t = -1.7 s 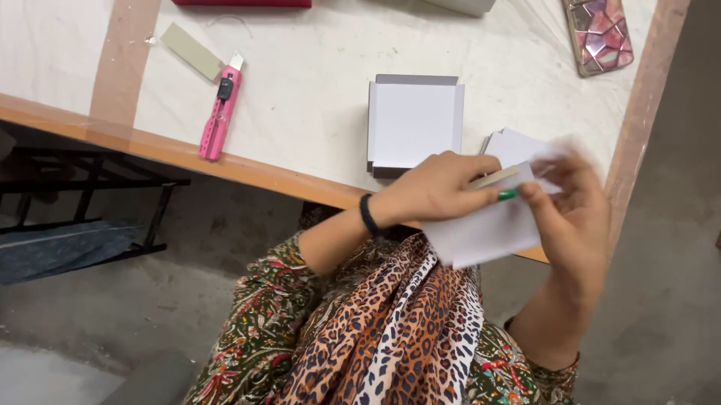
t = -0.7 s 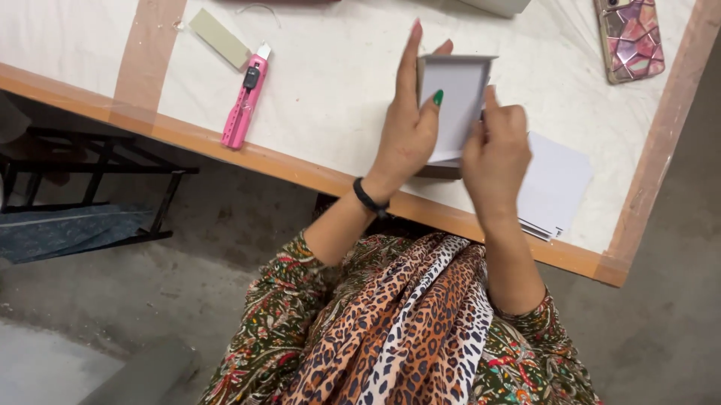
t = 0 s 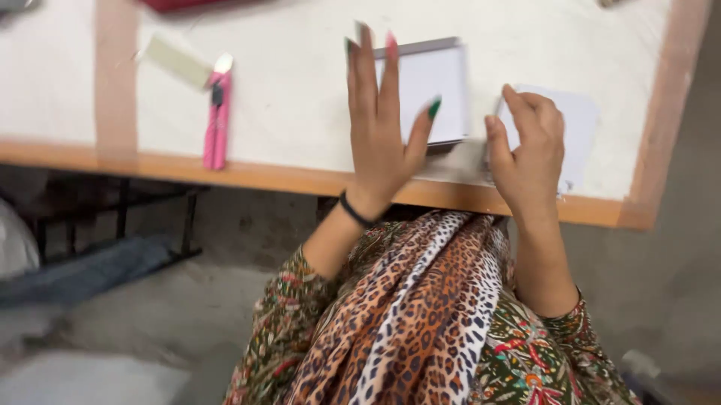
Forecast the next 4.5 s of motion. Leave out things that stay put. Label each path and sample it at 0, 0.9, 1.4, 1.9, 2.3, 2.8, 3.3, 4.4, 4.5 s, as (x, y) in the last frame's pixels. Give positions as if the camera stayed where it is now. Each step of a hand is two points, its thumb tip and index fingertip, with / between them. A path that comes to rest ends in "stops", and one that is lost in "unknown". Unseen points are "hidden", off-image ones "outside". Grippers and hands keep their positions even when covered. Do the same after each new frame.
white cardboard box blank: (552, 135) (552, 135) (567, 160) (559, 188) (480, 208) (429, 136) (416, 94) (406, 82) (406, 82)
white cardboard box blank: hidden hidden (550, 128) (550, 128) (550, 128) (550, 128) (550, 128) (559, 157) (553, 162)
left hand: (431, 102)/(386, 50) (539, 159)/(516, 99) (535, 191)/(525, 131) (558, 178)/(553, 149) (505, 187)/(518, 126) (417, 119)/(395, 91) (408, 97)/(366, 46) (539, 170)/(541, 129) (544, 178)/(550, 152)
right hand: (490, 121)/(505, 95) (545, 162)/(590, 144) (577, 167)/(623, 158) (555, 179)/(566, 162) (537, 181)/(548, 158) (448, 153)/(471, 117) (467, 97)/(466, 77) (578, 151)/(584, 139) (562, 151)/(568, 133)

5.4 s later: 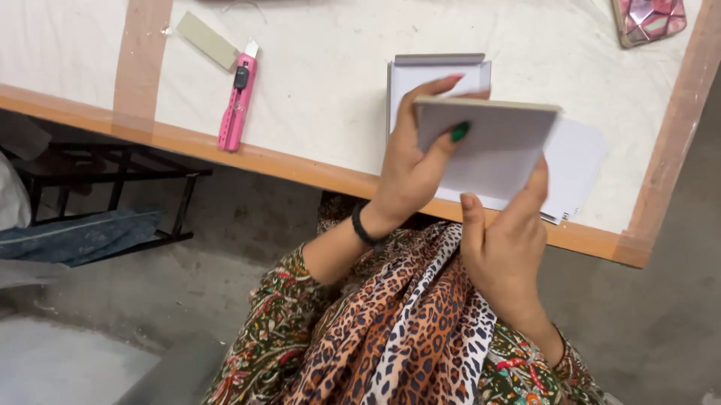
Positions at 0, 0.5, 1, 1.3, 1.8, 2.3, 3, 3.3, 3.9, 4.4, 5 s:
white cardboard box blank: (487, 149) (439, 98) (442, 102) (445, 95) (445, 95) (445, 95) (445, 95) hidden hidden hidden hidden
white cardboard box blank: (566, 166) (566, 166) (566, 166) (566, 166) (573, 159) (593, 188) (518, 158) (458, 84) (443, 90) (431, 97) (431, 97)
white cardboard box blank: hidden hidden hidden hidden hidden (574, 154) (574, 154) (574, 154) (574, 154) (567, 158) (545, 167)
left hand: (462, 141)/(453, 90) (423, 77)/(388, 20) (400, 105)/(391, 45) (407, 91)/(391, 37) (543, 188)/(532, 133) (562, 188)/(559, 173) (504, 169)/(505, 142) (458, 71)/(414, 7) (432, 73)/(388, 23) (548, 194)/(538, 133) (535, 155)/(525, 115)
right hand: (482, 185)/(543, 144) (475, 122)/(485, 98) (486, 121)/(488, 102) (473, 126)/(488, 99) (556, 185)/(607, 177) (587, 189)/(605, 167) (514, 165)/(565, 144) (504, 97)/(513, 83) (492, 113)/(495, 89) (558, 193)/(602, 185) (547, 179)/(575, 153)

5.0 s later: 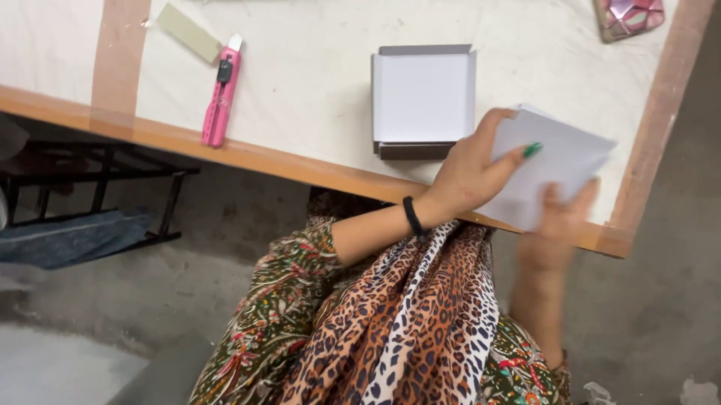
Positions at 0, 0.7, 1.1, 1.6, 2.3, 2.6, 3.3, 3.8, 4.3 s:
white cardboard box blank: (543, 169) (517, 159) (447, 82) (445, 93) (435, 101) (447, 94) stops
white cardboard box blank: hidden (549, 162) (549, 162) (549, 162) (549, 162) (549, 162) (554, 161) (555, 158) (601, 217)
left hand: (532, 159)/(523, 121) (506, 161)/(513, 125) (444, 50)/outside (435, 74)/(406, 24) (424, 69)/(393, 27) (501, 217)/(516, 207) (544, 187)/(531, 139) (535, 176)/(516, 119) (562, 202)/(572, 186)
right hand: (543, 183)/(569, 160) (513, 175)/(551, 149) (485, 99)/(504, 71) (488, 103)/(498, 83) (492, 73)/(495, 43) (588, 169)/(612, 153) (558, 191)/(585, 185) (535, 189)/(575, 177) (620, 241)/(608, 218)

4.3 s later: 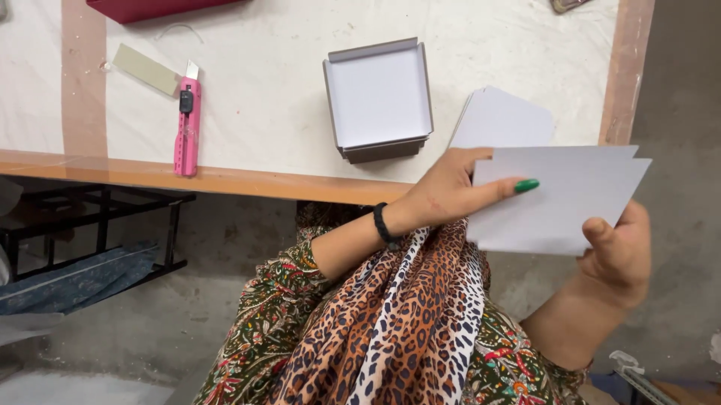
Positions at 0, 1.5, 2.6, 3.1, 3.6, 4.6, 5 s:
white cardboard box blank: (554, 199) (378, 93) stops
white cardboard box blank: (505, 124) (505, 124) (505, 124) (508, 142) (537, 165) (445, 149) (397, 124)
left hand: (518, 189)/(527, 170) (371, 78)/(310, 29) (504, 175)/(482, 120) (497, 173)/(478, 119) (492, 174)/(497, 131) (414, 145)/(393, 97) (379, 110)/(342, 43)
right hand: (587, 217)/(575, 194) (417, 106)/(430, 73) (517, 180)/(545, 169) (501, 183)/(537, 167) (569, 186)/(553, 157) (476, 151)/(522, 127) (457, 162)/(475, 106)

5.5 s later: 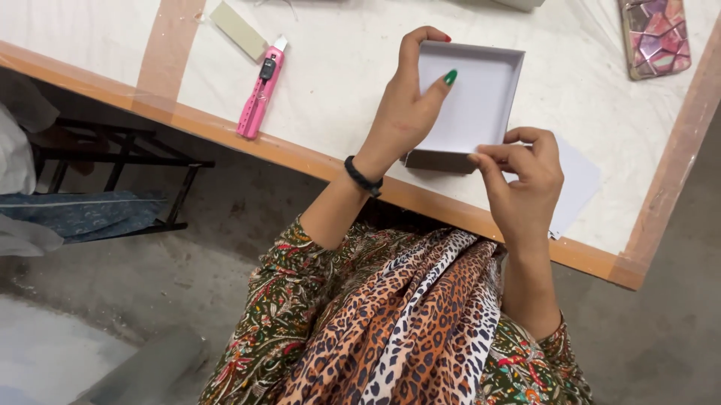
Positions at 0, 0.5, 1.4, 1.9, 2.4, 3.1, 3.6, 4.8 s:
white cardboard box blank: (566, 186) (566, 186) (566, 186) (607, 185) (668, 206) (561, 165) (491, 90) (479, 113)
left hand: (450, 78)/(441, 38) (461, 98)/(441, 34) (500, 167)/(513, 69) (552, 214)/(545, 155) (569, 189)/(565, 152) (516, 171)/(513, 108) (454, 85)/(438, 21) (451, 169)/(409, 98)
right hand: (473, 152)/(484, 143) (477, 154)/(498, 139) (488, 185)/(523, 142) (546, 221)/(592, 216) (595, 225)/(622, 211) (550, 200)/(578, 185) (519, 120)/(541, 95) (524, 131)/(536, 99)

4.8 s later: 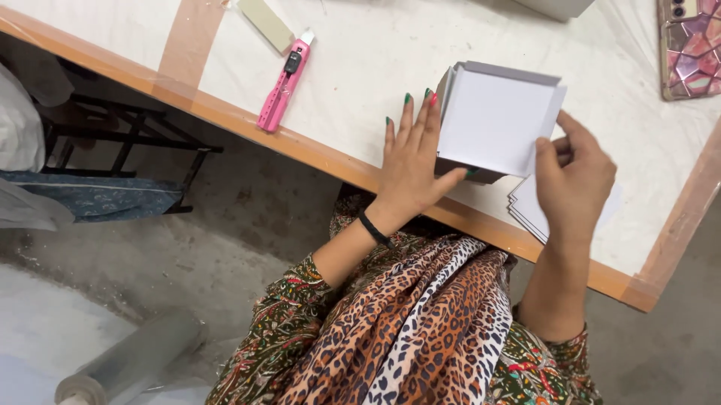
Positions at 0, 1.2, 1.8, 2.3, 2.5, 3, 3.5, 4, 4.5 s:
white cardboard box blank: (500, 119) (485, 118) (485, 118) (485, 118) (485, 118) hidden hidden hidden hidden
white cardboard box blank: (552, 205) (585, 200) (653, 255) (528, 226) (534, 201) (492, 97) (483, 104) (480, 122) (480, 122)
white cardboard box blank: hidden hidden (576, 191) (576, 191) (576, 191) (576, 191) (576, 191) (576, 191) (610, 204)
left hand: (466, 174)/(430, 101) (545, 227)/(548, 174) (582, 252)/(602, 230) (520, 211)/(568, 160) (506, 198)/(524, 151) (483, 62)/(455, 5) (489, 97)/(453, 27) (513, 150)/(510, 103) (571, 237)/(578, 174)
right hand: (542, 141)/(556, 111) (559, 232)/(594, 230) (640, 250)/(666, 236) (557, 228)/(579, 199) (570, 195)/(576, 193) (532, 110)/(540, 84) (527, 125)/(534, 111) (588, 234)/(606, 227) (580, 242)/(608, 237)

